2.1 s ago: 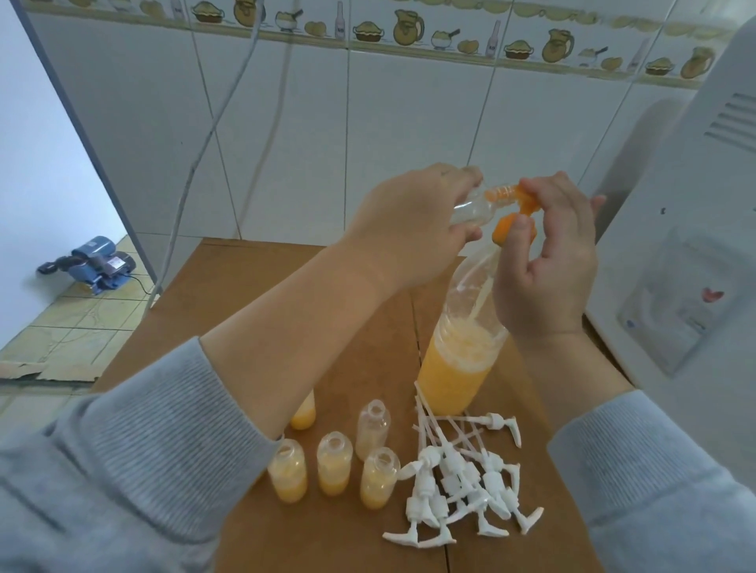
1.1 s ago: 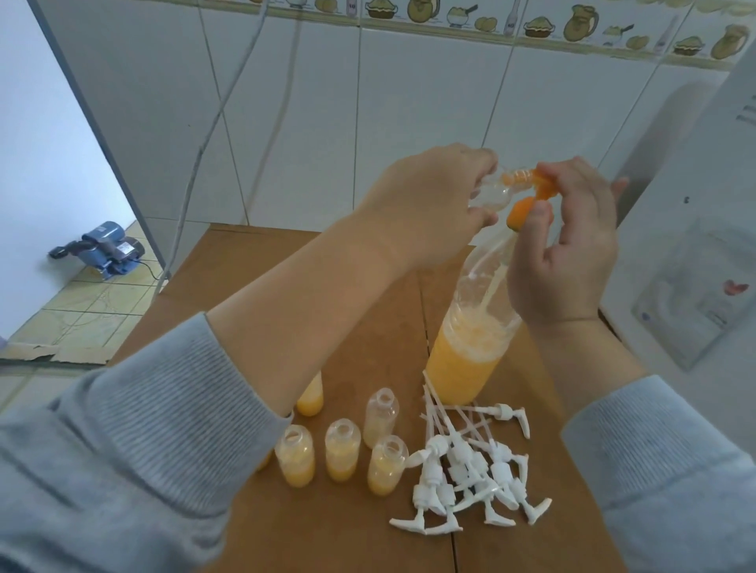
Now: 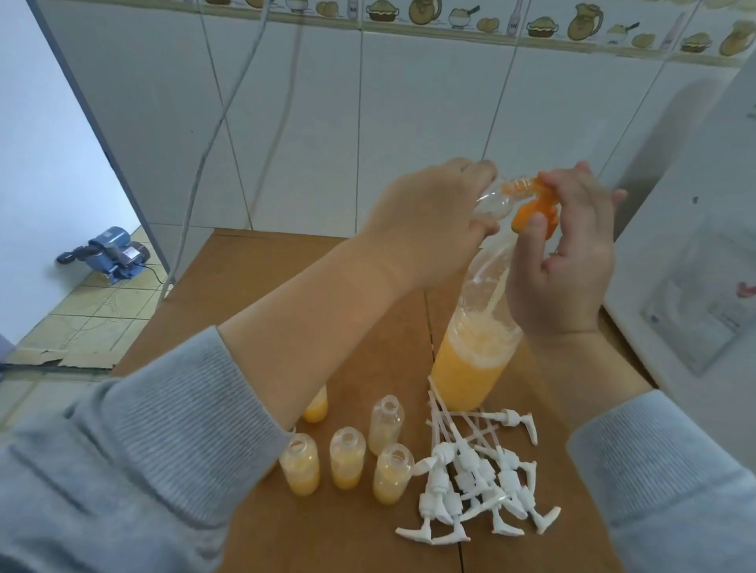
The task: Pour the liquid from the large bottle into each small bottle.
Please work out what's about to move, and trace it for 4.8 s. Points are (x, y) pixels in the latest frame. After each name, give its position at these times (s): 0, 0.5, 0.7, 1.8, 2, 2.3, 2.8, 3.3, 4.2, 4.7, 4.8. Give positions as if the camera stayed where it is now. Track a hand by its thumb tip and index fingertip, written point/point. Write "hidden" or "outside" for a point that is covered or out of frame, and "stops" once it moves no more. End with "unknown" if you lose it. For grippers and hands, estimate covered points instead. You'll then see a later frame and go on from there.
small clear bottle: (487, 204) (491, 205) (496, 190) (493, 198) (488, 204) (498, 198) (493, 197) (492, 198) (350, 317) (355, 370) (356, 369)
left hand: (501, 213)/(492, 173) (503, 215)/(495, 172) (504, 197)/(498, 155) (502, 210)/(496, 168) (497, 218)/(491, 178) (506, 211)/(499, 169) (503, 211)/(495, 167) (504, 210)/(494, 168) (386, 309)/(366, 284) (381, 373)/(367, 343) (377, 379)/(366, 337)
right hand: (549, 211)/(547, 178) (550, 215)/(546, 181) (565, 191)/(555, 161) (560, 202)/(551, 172) (549, 214)/(542, 180) (567, 197)/(554, 170) (549, 202)/(550, 170) (555, 206)/(550, 174) (562, 196)/(552, 154) stops

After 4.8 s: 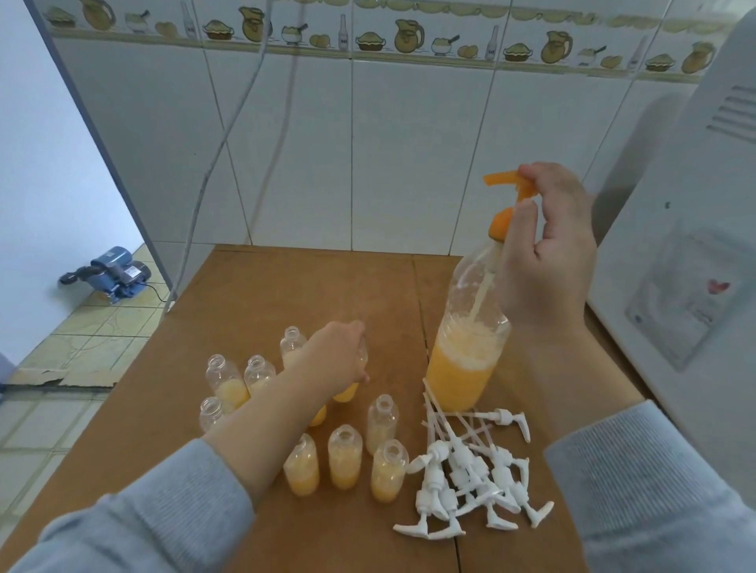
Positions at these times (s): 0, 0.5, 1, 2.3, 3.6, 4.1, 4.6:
small clear bottle: (352, 372) (343, 388) hidden (338, 379) stops
small clear bottle: (382, 424) (382, 424) (382, 424) (354, 302) (456, 201) (458, 209) (461, 215)
left hand: (372, 381)/(361, 342) (348, 356)/(368, 331) (364, 388)/(398, 362) (359, 273)/(363, 274) (483, 213)/(458, 182) (470, 217)/(444, 199) (473, 222)/(448, 204)
right hand: (534, 202)/(524, 167) (533, 201)/(525, 167) (535, 202)/(523, 168) (525, 203)/(524, 168) (505, 211)/(511, 169) (508, 217)/(503, 184) (519, 215)/(510, 188)

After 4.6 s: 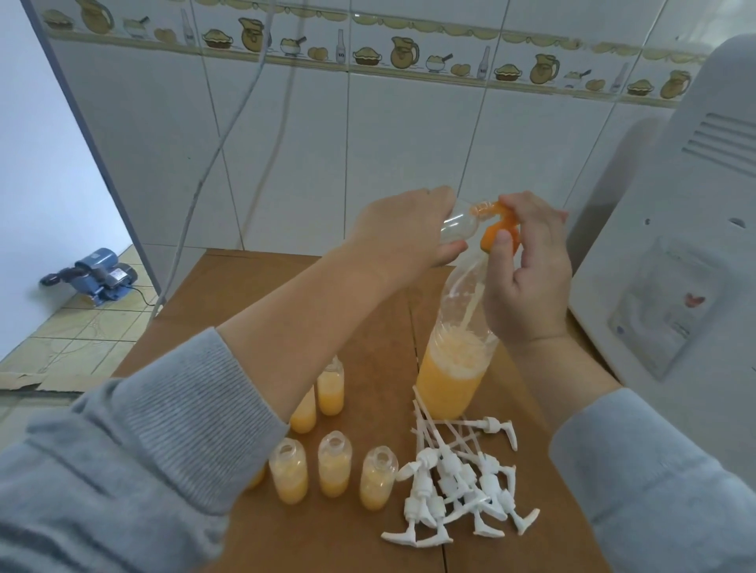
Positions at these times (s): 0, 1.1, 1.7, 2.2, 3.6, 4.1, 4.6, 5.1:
small clear bottle: (454, 227) (459, 218) (463, 213) (463, 213) (458, 228) (460, 225) stops
left hand: (465, 233)/(441, 215) (467, 227)/(446, 206) (466, 221)/(449, 201) (468, 221)/(451, 200) (459, 240)/(448, 222) (459, 238)/(450, 216) stops
right hand: (509, 228)/(500, 202) (512, 214)/(504, 191) (520, 208)/(508, 189) (521, 212)/(513, 190) (509, 231)/(503, 206) (501, 229)/(502, 201) (503, 229)/(503, 203) (508, 222)/(502, 201)

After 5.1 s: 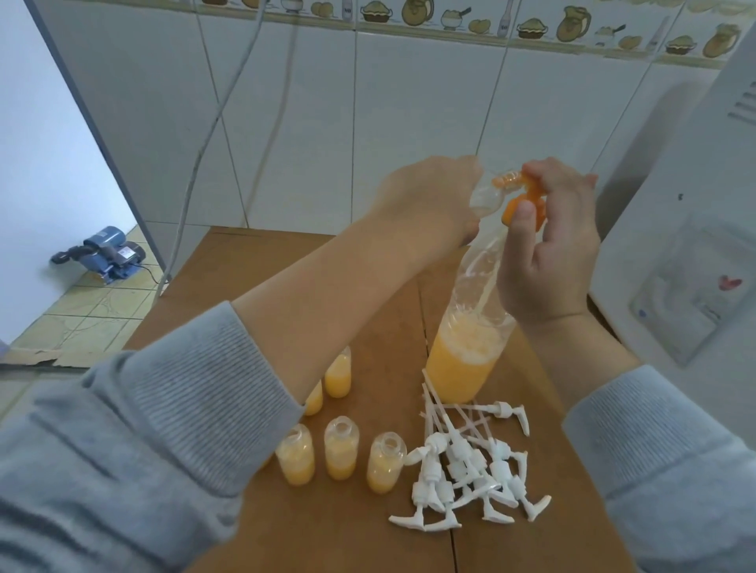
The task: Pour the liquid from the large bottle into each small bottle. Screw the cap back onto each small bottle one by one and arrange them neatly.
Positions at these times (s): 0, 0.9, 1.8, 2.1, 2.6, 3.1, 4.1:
small clear bottle: (482, 198) (481, 198) (387, 368) (380, 393) (352, 383) stops
small clear bottle: hidden hidden (213, 415) (213, 415) (216, 415) (218, 414) (190, 414)
white pump cap: hidden hidden (468, 447) (463, 447) (471, 421) (328, 399) (176, 359)
left hand: (467, 207)/(464, 184) (469, 207)/(464, 187) (411, 385)/(395, 347) (378, 392)/(385, 362) (200, 367)/(216, 333) (229, 446)/(215, 410) (197, 420)/(203, 384)
right hand: (533, 194)/(525, 171) (541, 192)/(529, 171) (476, 436)/(471, 417) (440, 458)/(456, 440) (456, 433)/(471, 417) (318, 412)/(323, 381) (166, 365)/(153, 321)

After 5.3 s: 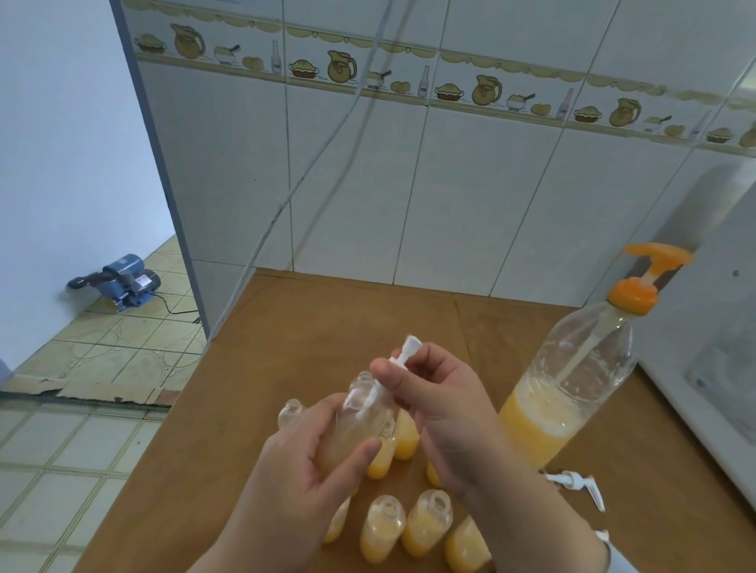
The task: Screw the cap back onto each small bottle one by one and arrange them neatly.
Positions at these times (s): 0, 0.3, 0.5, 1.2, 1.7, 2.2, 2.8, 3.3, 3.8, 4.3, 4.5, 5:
small clear bottle: (352, 428) (352, 424) (362, 428) (368, 444) (508, 326) (454, 375) (480, 380) stops
small clear bottle: (338, 520) (338, 520) (338, 520) (338, 520) (338, 520) (338, 520) (338, 520) (338, 520) (335, 507) (330, 500) (343, 492) (380, 504)
white pump cap: (396, 364) (390, 363) (399, 366) (407, 384) (535, 293) (461, 352) (469, 352) stops
white pump cap: hidden hidden hidden hidden hidden hidden (523, 519) (523, 519) (508, 514) (635, 447) (602, 431) (457, 445)
left hand: (382, 446)/(376, 405) (379, 440)/(378, 404) (390, 443)/(388, 397) (394, 465)/(373, 406) (292, 482)/(292, 441) (260, 518)/(264, 481) (265, 520)/(277, 468) (327, 568)/(319, 498) (335, 552)/(337, 501) (358, 524)/(345, 473) (363, 515)/(351, 458) (412, 526)/(393, 446)
right hand: (370, 365)/(381, 370) (382, 373)/(383, 351) (381, 369)/(383, 354) (391, 401)/(390, 365) (515, 298)/(533, 274) (456, 352)/(460, 339) (533, 420)/(528, 390) (507, 543)/(518, 544) (504, 559)/(489, 518) (656, 439)/(637, 427) (643, 436)/(588, 419) (451, 423)/(445, 430)

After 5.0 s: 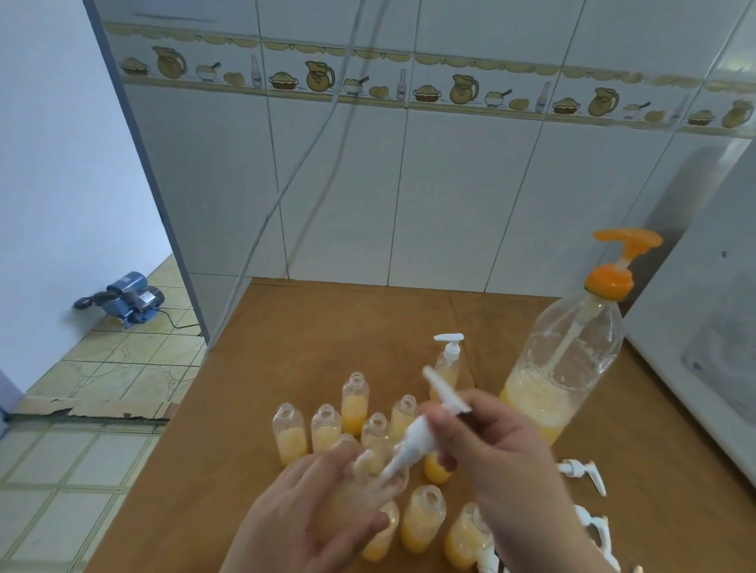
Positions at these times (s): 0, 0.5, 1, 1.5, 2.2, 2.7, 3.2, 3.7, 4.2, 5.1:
small clear bottle: (354, 496) (370, 449) (378, 421) (384, 404) (385, 396) (478, 324) (452, 394) stops
white pump cap: (422, 434) (409, 387) (406, 362) (414, 344) (422, 345) (521, 278) (457, 366) stops
white pump cap: hidden hidden hidden hidden hidden hidden hidden hidden (531, 525) (559, 472)
left hand: (391, 517)/(374, 441) (404, 485)/(397, 425) (394, 443)/(405, 416) (404, 411)/(409, 408) (416, 407)/(402, 396) (326, 367)/(307, 333) (258, 458)/(244, 427) (246, 476)/(233, 446) (253, 478)/(242, 449) (314, 457)/(306, 425)
right hand: (420, 414)/(422, 423) (394, 381)/(391, 388) (414, 356)/(430, 363) (427, 339)/(416, 328) (423, 350)/(407, 339) (519, 281)/(523, 256) (456, 371)/(452, 364) (495, 422)/(476, 408) outside (552, 492)/(541, 466)

